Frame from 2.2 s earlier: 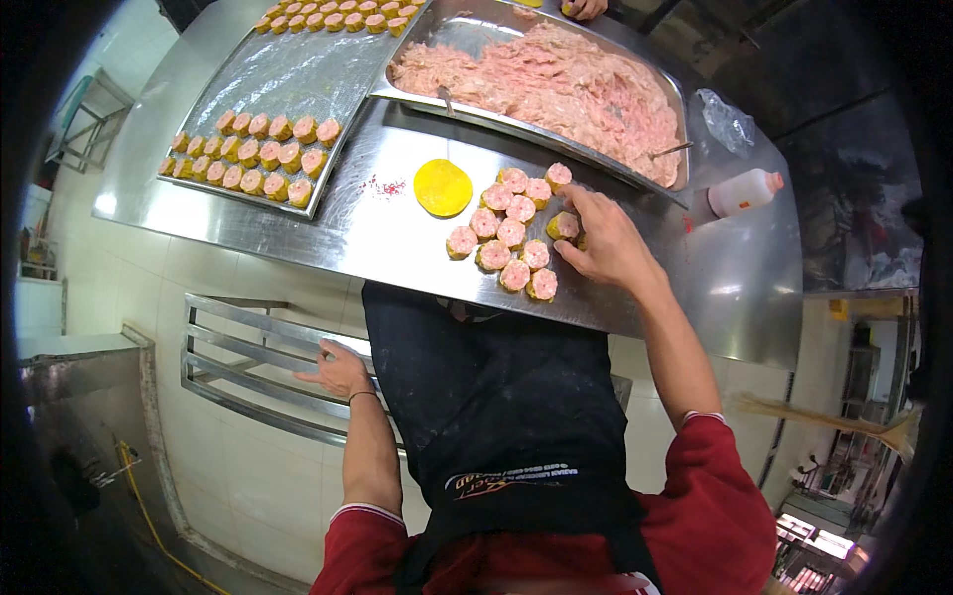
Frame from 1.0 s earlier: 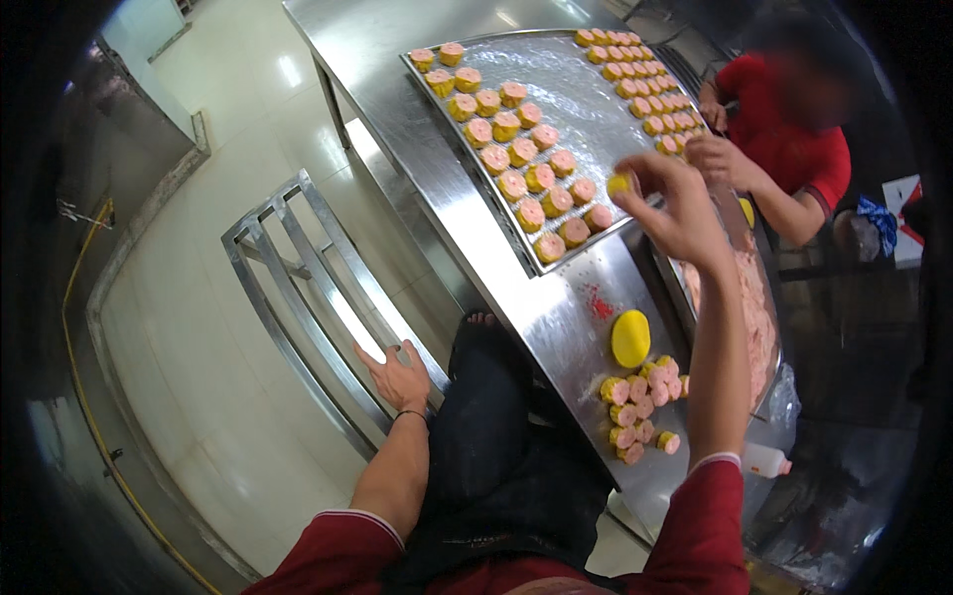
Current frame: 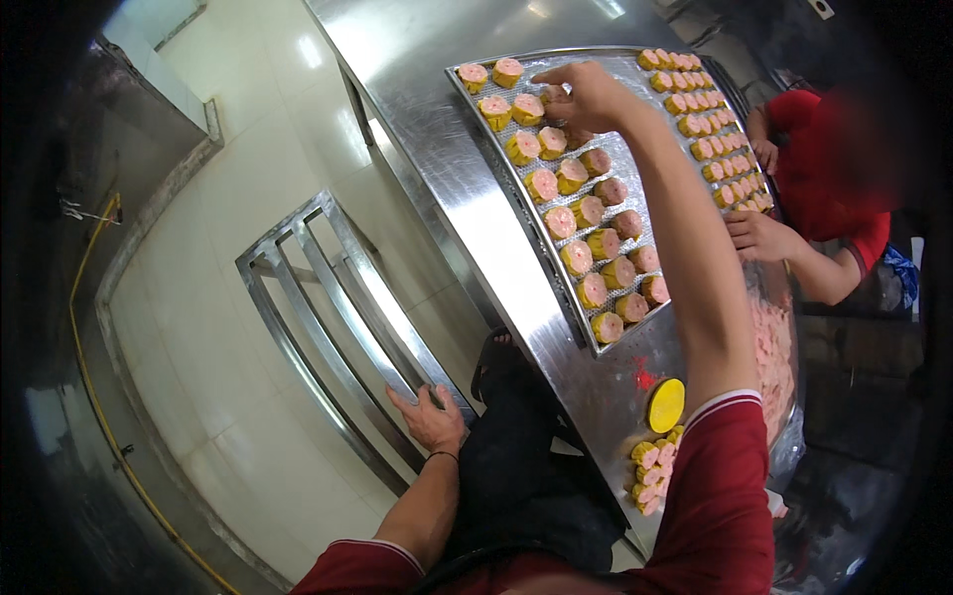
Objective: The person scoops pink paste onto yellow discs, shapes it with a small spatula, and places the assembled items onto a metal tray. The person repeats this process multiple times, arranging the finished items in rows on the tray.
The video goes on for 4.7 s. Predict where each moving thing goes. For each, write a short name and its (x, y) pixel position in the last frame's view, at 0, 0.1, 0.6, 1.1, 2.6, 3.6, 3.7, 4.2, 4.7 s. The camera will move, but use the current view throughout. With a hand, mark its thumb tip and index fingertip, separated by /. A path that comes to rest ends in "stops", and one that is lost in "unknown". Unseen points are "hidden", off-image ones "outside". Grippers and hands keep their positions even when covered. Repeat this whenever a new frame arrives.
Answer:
yellow-wrapped pork dumpling: (684, 491) (684, 491) (684, 491) (711, 479) (537, 70) stops
yellow-wrapped pork dumpling: (650, 504) (650, 504) (650, 504) (650, 504) hidden (649, 499) (656, 498) (689, 509) (672, 495)
left hand: (439, 387)/(426, 388) (438, 386)/(426, 387) (426, 369)/(408, 373) (426, 376)/(411, 377) (439, 390)/(426, 390) (428, 368)/(409, 372) stops
right hand: (557, 100)/(542, 78) (582, 90)/(566, 61) (741, 459)/(743, 452) (701, 483)/(706, 467) (537, 72)/(546, 27) (623, 499)/(681, 475) (632, 499)/(684, 477) (673, 503)/(708, 499) (654, 492)/(709, 493)

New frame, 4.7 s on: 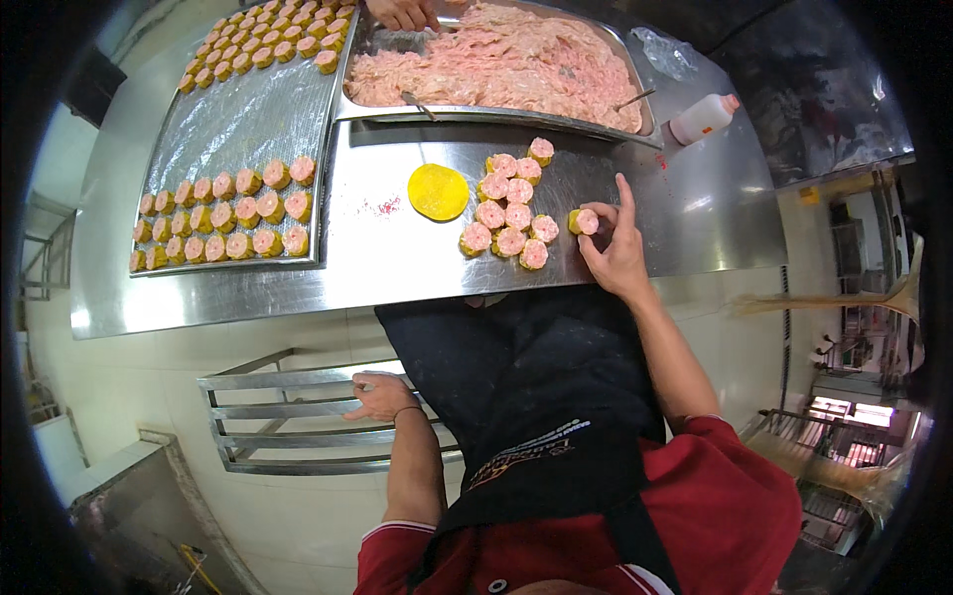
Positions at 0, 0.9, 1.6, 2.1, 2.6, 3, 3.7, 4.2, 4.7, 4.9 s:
yellow-wrapped pork dumpling: (584, 222) (578, 222) (303, 131) (319, 132) (309, 137) stops
yellow-wrapped pork dumpling: (543, 229) (543, 229) (543, 229) (543, 229) (543, 229) (543, 229) (553, 241) (568, 223) (573, 218) (574, 217)
right hand: (577, 236)/(621, 176) (577, 236)/(576, 210) (314, 134)/(305, 129) (331, 133)/(321, 133) (342, 87)/(299, 79) (554, 272)/(553, 211) (554, 262)/(556, 224) (563, 236)/(566, 210) (583, 231)/(570, 181) (574, 230)/(571, 172)

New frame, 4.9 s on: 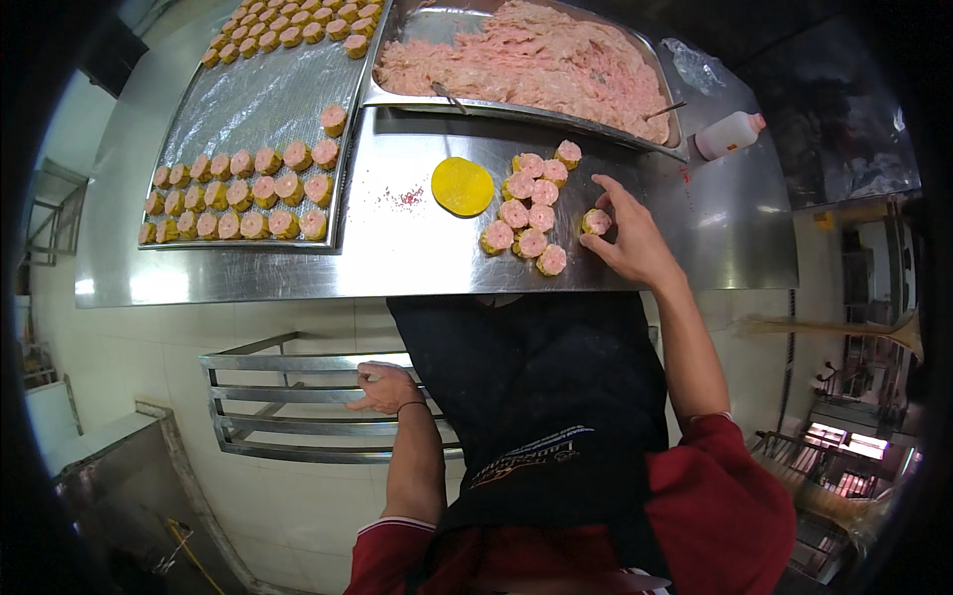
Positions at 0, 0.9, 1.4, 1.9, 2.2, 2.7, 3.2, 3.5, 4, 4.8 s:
yellow-wrapped pork dumpling: (596, 223) (593, 213) (596, 223) (313, 106) (311, 123) stops
yellow-wrapped pork dumpling: (567, 153) (567, 153) (567, 153) (567, 153) (567, 153) (567, 153) (567, 153) (579, 162) (601, 185) (535, 200)
right hand: (595, 236)/(597, 177) (592, 229)/(599, 157) (590, 230)/(591, 207) (331, 114)/(311, 103) (322, 123)/(305, 122) (318, 110)/(299, 103) (597, 183)/(588, 151) (583, 178)/(576, 152) (600, 201)/(602, 171) (549, 207)/(540, 181)

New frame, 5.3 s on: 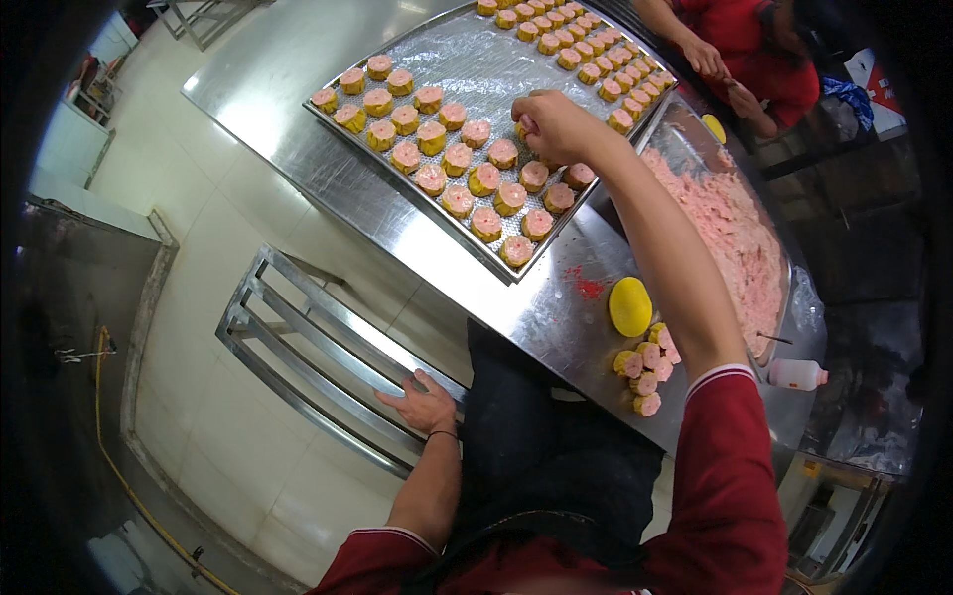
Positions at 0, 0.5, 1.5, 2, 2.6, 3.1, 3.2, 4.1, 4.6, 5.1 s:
yellow-wrapped pork dumpling: hidden hidden (696, 361) (707, 381) stops
yellow-wrapped pork dumpling: (675, 321) (675, 321) (675, 321) (675, 321) (678, 320) (680, 321) (692, 333) (673, 405) (672, 409) (674, 414)
right hand: (532, 134)/(520, 120) (531, 146)/(514, 116) (689, 370)/(699, 349) (697, 357)/(710, 328) (679, 308)/(675, 310) (680, 335)/(676, 307) (685, 343)/(685, 320) (656, 409)/(670, 395) (654, 428)/(676, 405) (658, 422)/(675, 401)

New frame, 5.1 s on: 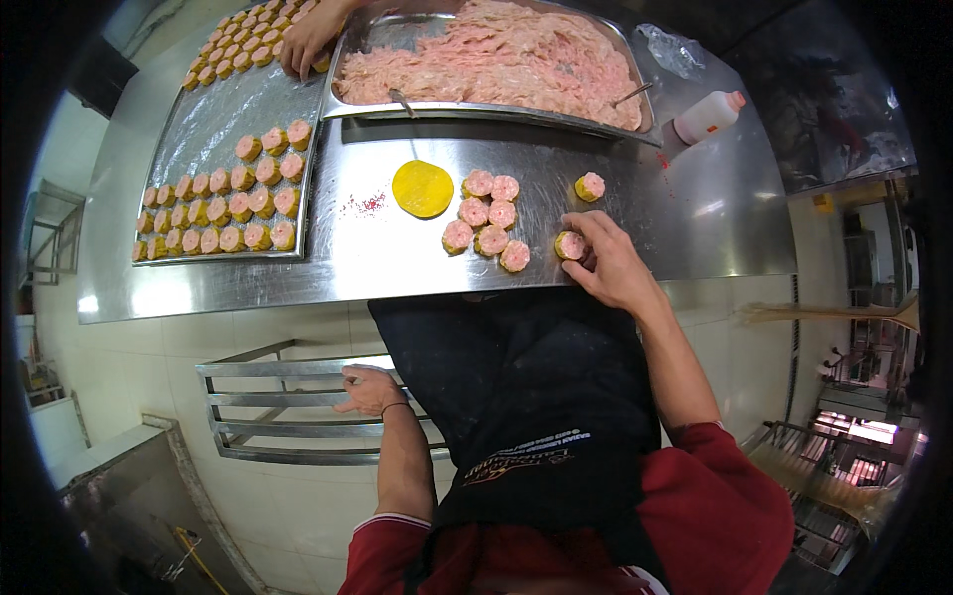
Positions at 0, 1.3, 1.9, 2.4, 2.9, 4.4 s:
yellow-wrapped pork dumpling: (590, 186) (590, 186) (590, 186) (590, 186) (590, 186) (387, 153)
yellow-wrapped pork dumpling: (570, 245) (275, 174) (241, 145) (239, 149) (226, 155) (226, 155)
left hand: (341, 366)/(350, 380) (357, 369)/(362, 379) (363, 372)/(369, 380) (363, 370)/(369, 380) (350, 368)/(357, 382) (356, 369)/(361, 378)
right hand: (566, 264)/(568, 232) (296, 190)/(289, 165) (244, 147)/(234, 146) (247, 150)/(235, 152) (454, 133)/(443, 122) (402, 170)/(383, 141)

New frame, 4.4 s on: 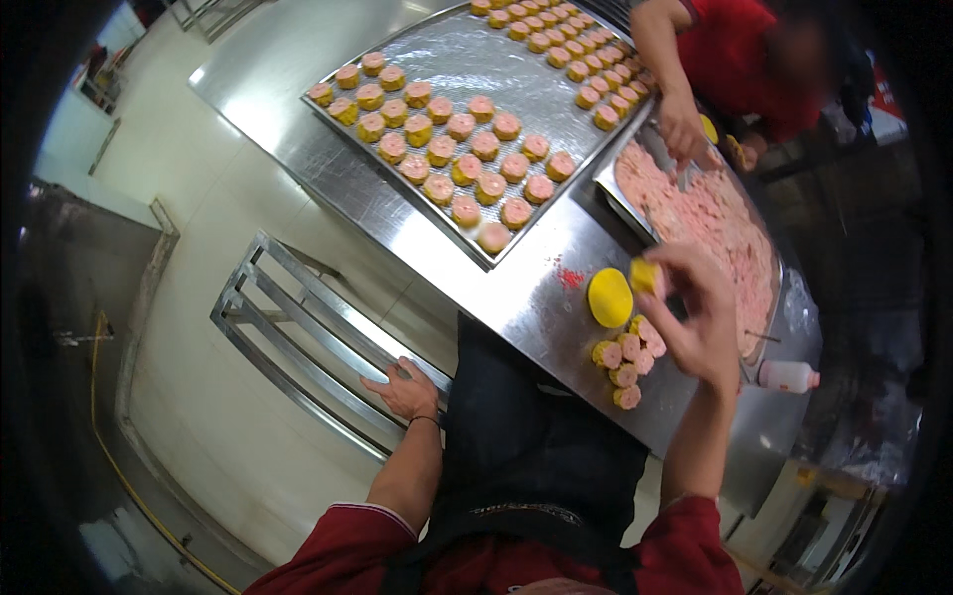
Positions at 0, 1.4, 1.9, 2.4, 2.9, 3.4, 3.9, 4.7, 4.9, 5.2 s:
yellow-wrapped pork dumpling: (648, 277) (460, 93) stops
yellow-wrapped pork dumpling: (658, 344) (658, 344) (658, 344) (663, 357) (693, 359) (687, 365) hidden hidden hidden hidden
yellow-wrapped pork dumpling: (644, 326) (644, 326) (644, 326) (644, 326) (644, 326) (644, 326) (640, 324) (663, 322) stops
right hand: (643, 296)/(649, 263) (571, 170)/(563, 129) (673, 380)/(684, 348) (646, 374)/(659, 357) (672, 364)/(683, 347) (661, 366)/(683, 341) (644, 342)/(633, 312) (657, 329)/(660, 307) (651, 320)/(659, 290) (654, 324)/(665, 291)

